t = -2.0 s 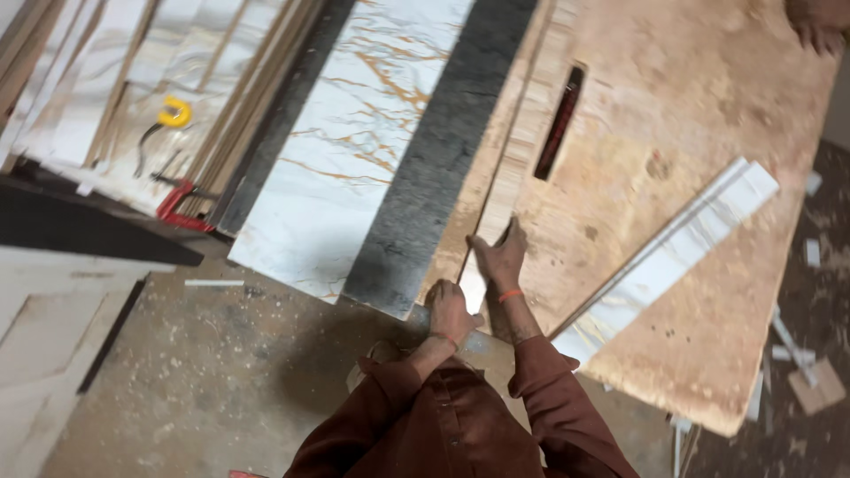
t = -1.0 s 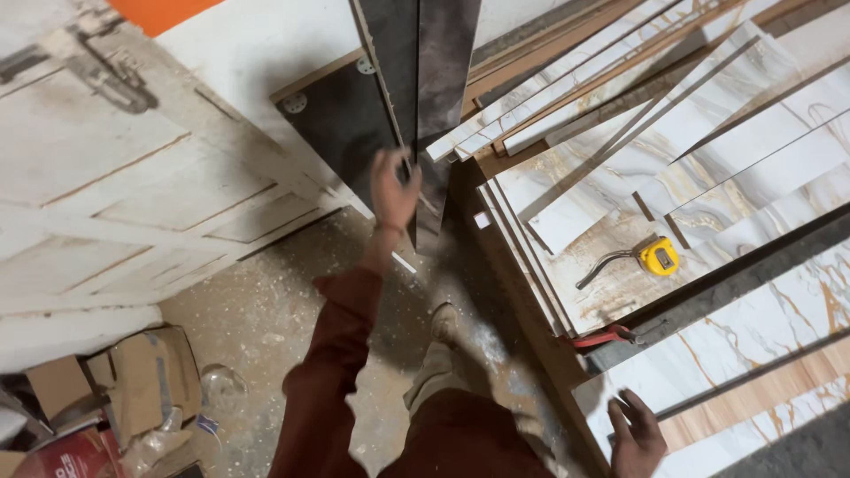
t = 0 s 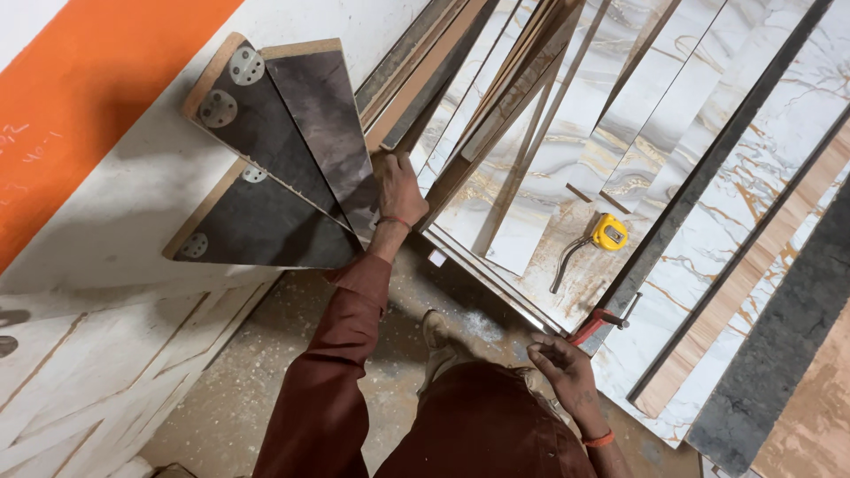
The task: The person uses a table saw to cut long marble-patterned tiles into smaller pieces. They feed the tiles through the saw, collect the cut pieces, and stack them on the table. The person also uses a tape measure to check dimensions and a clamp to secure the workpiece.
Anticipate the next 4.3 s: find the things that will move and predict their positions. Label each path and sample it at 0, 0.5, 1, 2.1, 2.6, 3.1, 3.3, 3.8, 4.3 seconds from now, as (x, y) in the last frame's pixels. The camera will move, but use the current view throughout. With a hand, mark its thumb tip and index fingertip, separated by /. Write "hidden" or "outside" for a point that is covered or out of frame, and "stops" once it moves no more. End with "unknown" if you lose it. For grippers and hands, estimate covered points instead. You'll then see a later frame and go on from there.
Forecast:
long wood-grain strip: (750, 266) (750, 266) (750, 266) (750, 266) (750, 266) (750, 266) (750, 266) (750, 266) (771, 247)
narrow marble-faced batten: (467, 80) (570, 172) (806, 289) outside outside outside (842, 368) stops
narrow marble-faced batten: (454, 77) (555, 168) (799, 283) outside outside outside (837, 363) stops
left hand: (417, 196)/(403, 153) (497, 340)/(494, 279) (590, 401)/(608, 334) (732, 447)/(722, 419) (709, 426)/(700, 398) (693, 426)/(690, 413) (676, 393)/(677, 380) (509, 305)/(509, 294) (548, 321)/(552, 312)
right hand: (532, 356)/(532, 339) (517, 183)/(500, 166) (653, 271)/(721, 243) (807, 386)/(822, 366) (786, 372)/(804, 356) (775, 362)/(799, 355) (794, 364)/(835, 366) (606, 298)/(641, 269) (630, 340)/(678, 335)

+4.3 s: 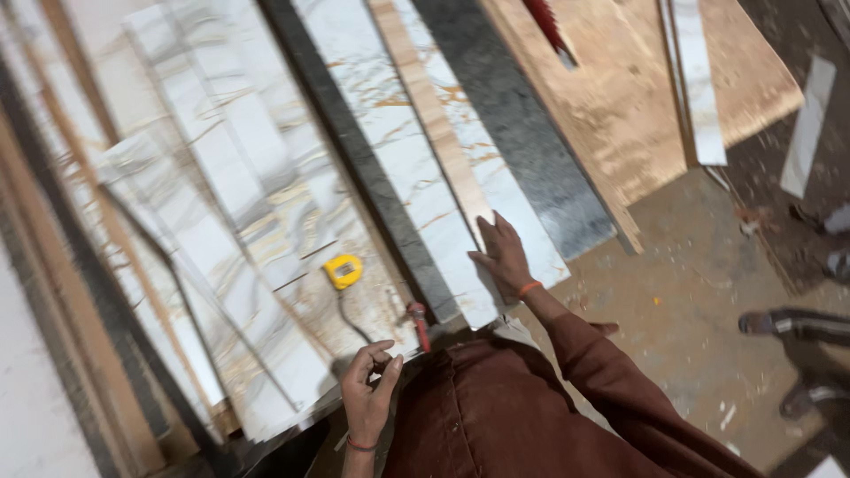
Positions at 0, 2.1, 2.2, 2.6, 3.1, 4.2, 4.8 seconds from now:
long wood-grain strip: (432, 113) (401, 148) (405, 150) (422, 166) (419, 172) (428, 132) (400, 234)
long dark grey strip: (355, 159) (355, 159) (355, 159) (355, 159) (355, 159) (360, 163) (421, 164)
glossy dark brown panel: hidden (190, 447) (188, 459) outside (140, 476) stops
left hand: (397, 359)/(393, 346) (25, 477)/outside unknown
right hand: (468, 256)/(479, 215) (461, 274)/(463, 233) (460, 276)/(463, 233) (460, 275)/(465, 232) (466, 297)/(468, 262) (480, 266)/(467, 229) (440, 273)/(420, 245)

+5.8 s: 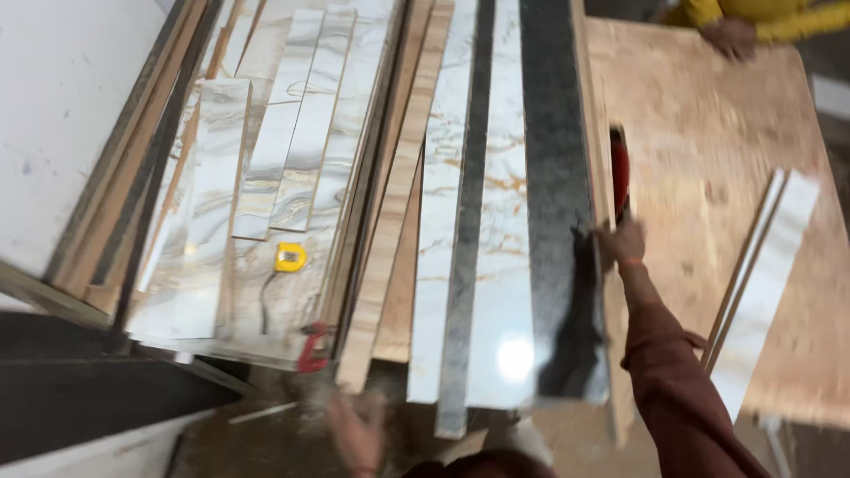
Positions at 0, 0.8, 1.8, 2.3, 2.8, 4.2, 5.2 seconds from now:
narrow marble-faced batten: (602, 206) (591, 171) (557, 256) stops
narrow marble-faced batten: (594, 206) (584, 173) (548, 255) stops
long dark grey strip: (469, 206) (469, 206) (499, 234) (536, 260) (491, 260) (541, 330) (523, 268)
short marble-patterned plank: (766, 295) (766, 295) (766, 295) (766, 295) (670, 302) (597, 294) (724, 275)
left hand: (381, 403)/(359, 398) (356, 408)/(336, 430) (515, 448)/(504, 440) (519, 447)/(517, 439) (461, 419)/(460, 413) outside outside/(492, 461)
right hand: (579, 216)/(610, 209) (585, 223)/(591, 238) (541, 272)/(529, 247) (654, 306)/(713, 302) (625, 412)/(663, 383) (575, 352)/(614, 325) (622, 303)/(634, 288)

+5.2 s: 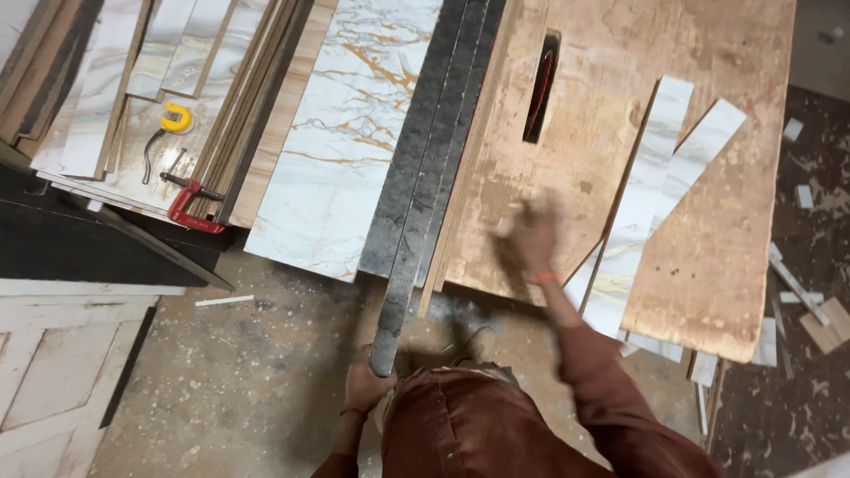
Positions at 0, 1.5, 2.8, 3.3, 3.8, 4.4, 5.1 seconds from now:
narrow marble-faced batten: (470, 146) (470, 146) (470, 146) (470, 146) (470, 146) (451, 158) (467, 226)
long dark grey strip: (433, 173) (481, 140) (473, 165) stops
short marble-patterned plank: (637, 206) (637, 206) (583, 257) (480, 241) (483, 244) (568, 251) (485, 249)
left hand: (394, 373)/(378, 347) (442, 301)/(442, 299) (546, 383)/(539, 358) (454, 341)/(455, 338) (419, 320)/(410, 321) (439, 277)/(428, 273) (430, 363)/(435, 358)
right hand: (519, 215)/(537, 204) (452, 186)/(471, 172) (556, 288)/(601, 272) (449, 279)/(495, 260) (447, 295)/(500, 259) (521, 311)/(571, 280) (456, 306)/(479, 270)

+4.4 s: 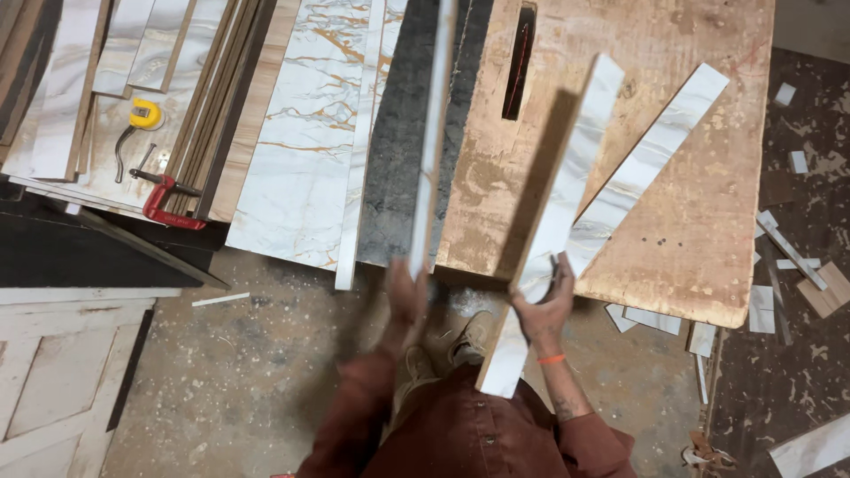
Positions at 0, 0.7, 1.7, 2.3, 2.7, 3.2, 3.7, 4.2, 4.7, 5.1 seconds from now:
narrow marble-faced batten: (432, 139) (453, 207) (453, 176) (404, 163) (403, 148) (424, 158) (427, 162) (450, 145) (445, 136) (445, 136)
narrow marble-faced batten: (361, 139) (361, 139) (361, 139) (361, 139) (361, 139) (361, 139) (361, 139) (361, 139) (361, 139) (328, 98)
long dark grey strip: (456, 130) (456, 130) (456, 130) (456, 130) (456, 130) (440, 130) (453, 127) (488, 134) (458, 132) (461, 131)
short marble-patterned plank: (552, 226) (470, 229) (474, 202) (491, 215) (625, 210) (636, 206) stops
left hand: (426, 261)/(415, 258) (422, 347)/(428, 342) (432, 362)/(433, 361) (391, 334)/(395, 327) (398, 333)/(400, 328) (409, 344)/(409, 333) (406, 349)/(410, 333) (447, 302)/(441, 296) (374, 286)/(362, 267) (306, 246)/(283, 224)
right hand: (509, 290)/(558, 255) (445, 288)/(466, 251) (440, 252)/(470, 213) (481, 298)/(507, 245) (560, 275)/(595, 247) (422, 259)/(430, 220) (433, 262)/(457, 228) (476, 274)/(516, 242) (443, 216)/(461, 211) (557, 250)/(631, 250)

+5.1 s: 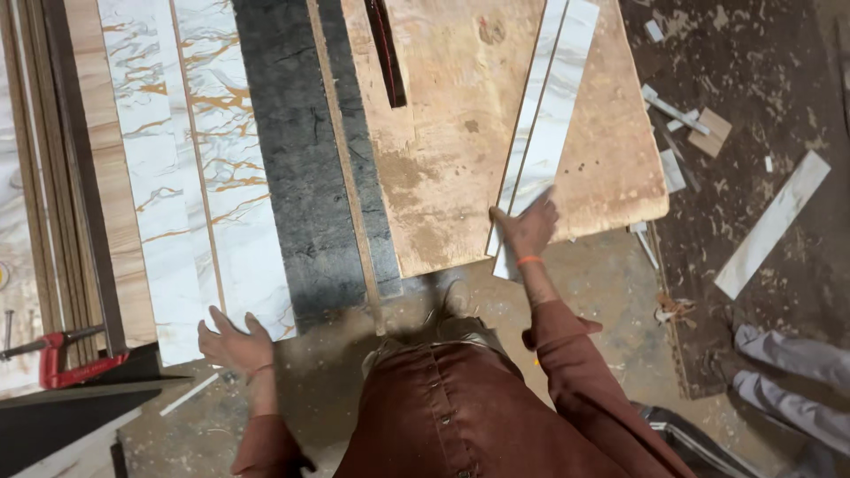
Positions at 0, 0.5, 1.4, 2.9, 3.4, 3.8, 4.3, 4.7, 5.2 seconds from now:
narrow marble-faced batten: (193, 166) (206, 191) stops
short marble-patterned plank: (547, 139) (455, 143) (268, 138) hidden hidden hidden (248, 167) stops
short marble-patterned plank: (525, 126) (435, 138) hidden hidden hidden hidden hidden (299, 216) (299, 216)
wide marble-patterned panel: hidden hidden hidden (624, 102) (624, 106) (697, 115) (812, 239) (626, 271) (479, 269)
left hand: (248, 316)/(212, 306) (260, 306)/(240, 299) (322, 277)/(268, 263) (462, 243)/(456, 261) unknown
right hand: (492, 209)/(554, 182) (433, 220)/(459, 174) (416, 271)/(421, 248) (646, 264)/(643, 265) (624, 143)/(619, 137) (674, 183)/(675, 174) (719, 310)/(718, 297) (642, 350)/(635, 333) (526, 321)/(544, 283)

